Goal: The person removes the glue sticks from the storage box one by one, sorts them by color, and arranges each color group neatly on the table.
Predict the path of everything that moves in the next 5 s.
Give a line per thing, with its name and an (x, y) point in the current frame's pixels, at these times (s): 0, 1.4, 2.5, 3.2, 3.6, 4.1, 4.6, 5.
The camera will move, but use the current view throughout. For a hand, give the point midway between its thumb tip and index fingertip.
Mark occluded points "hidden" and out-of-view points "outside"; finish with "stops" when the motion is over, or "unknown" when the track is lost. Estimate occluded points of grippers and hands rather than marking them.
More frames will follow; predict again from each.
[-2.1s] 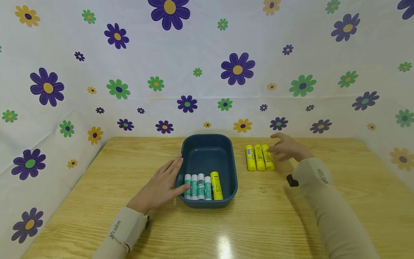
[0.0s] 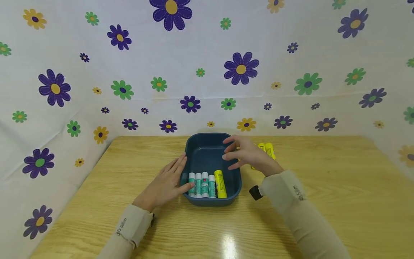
yellow glue stick: (221, 184) (221, 189) (226, 166) (248, 152) (258, 148) (266, 146) (271, 145) (274, 145)
right hand: (225, 149) (215, 174) (222, 155) (243, 142) (254, 139) (261, 136) (266, 135) (270, 136)

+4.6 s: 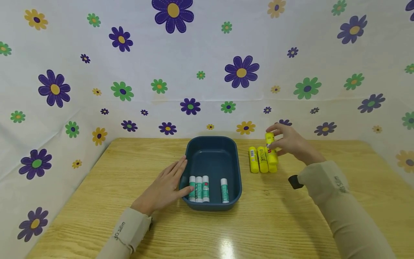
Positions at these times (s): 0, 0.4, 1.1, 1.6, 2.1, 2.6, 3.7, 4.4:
yellow glue stick: (271, 148) (273, 148) (278, 149) (279, 151) (281, 156) (279, 158) stops
right hand: (266, 139) (270, 139) (273, 140) (276, 143) (277, 147) (275, 150) (270, 138) (246, 147)

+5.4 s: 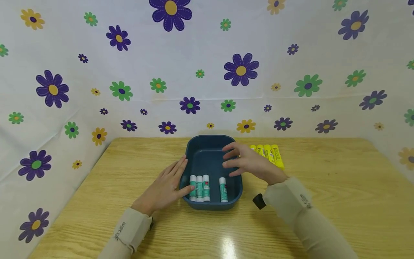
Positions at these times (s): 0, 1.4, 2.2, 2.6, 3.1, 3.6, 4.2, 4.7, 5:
green and white glue stick: (223, 189) (210, 190) (211, 186) (216, 174) (221, 169) (223, 164) (235, 160) (246, 166) (251, 172)
right hand: (224, 156) (208, 176) (209, 174) (214, 164) (219, 159) (222, 158) (234, 154) (244, 160) (250, 166)

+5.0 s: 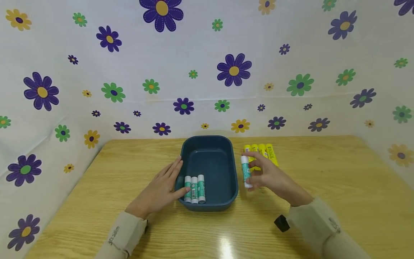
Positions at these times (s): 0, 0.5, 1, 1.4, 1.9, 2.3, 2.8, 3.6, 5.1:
green and white glue stick: (246, 172) (257, 180) (259, 189) (260, 189) (260, 189) (259, 185) stops
right hand: (244, 166) (253, 173) (256, 182) (254, 183) (256, 180) (263, 172) (250, 149) (215, 159) (197, 182)

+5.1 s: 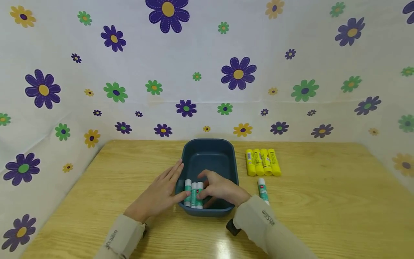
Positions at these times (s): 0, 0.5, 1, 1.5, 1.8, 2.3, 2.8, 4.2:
green and white glue stick: (200, 195) (196, 194) (199, 187) (206, 178) (211, 175) (220, 171) (230, 170) (262, 176)
right hand: (198, 185) (195, 189) (198, 179) (206, 170) (210, 167) (219, 163) (229, 162) (258, 168)

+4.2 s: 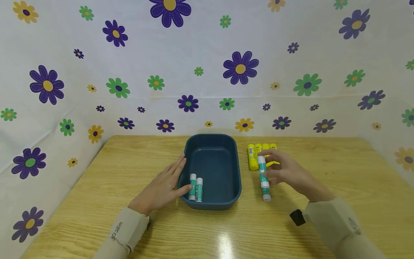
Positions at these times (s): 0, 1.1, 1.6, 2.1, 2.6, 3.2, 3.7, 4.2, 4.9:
green and white glue stick: (263, 171) (276, 185) (273, 186) stops
right hand: (259, 163) (271, 177) (269, 178) (268, 178) (270, 159) (247, 150) (231, 153) (215, 164) (203, 175)

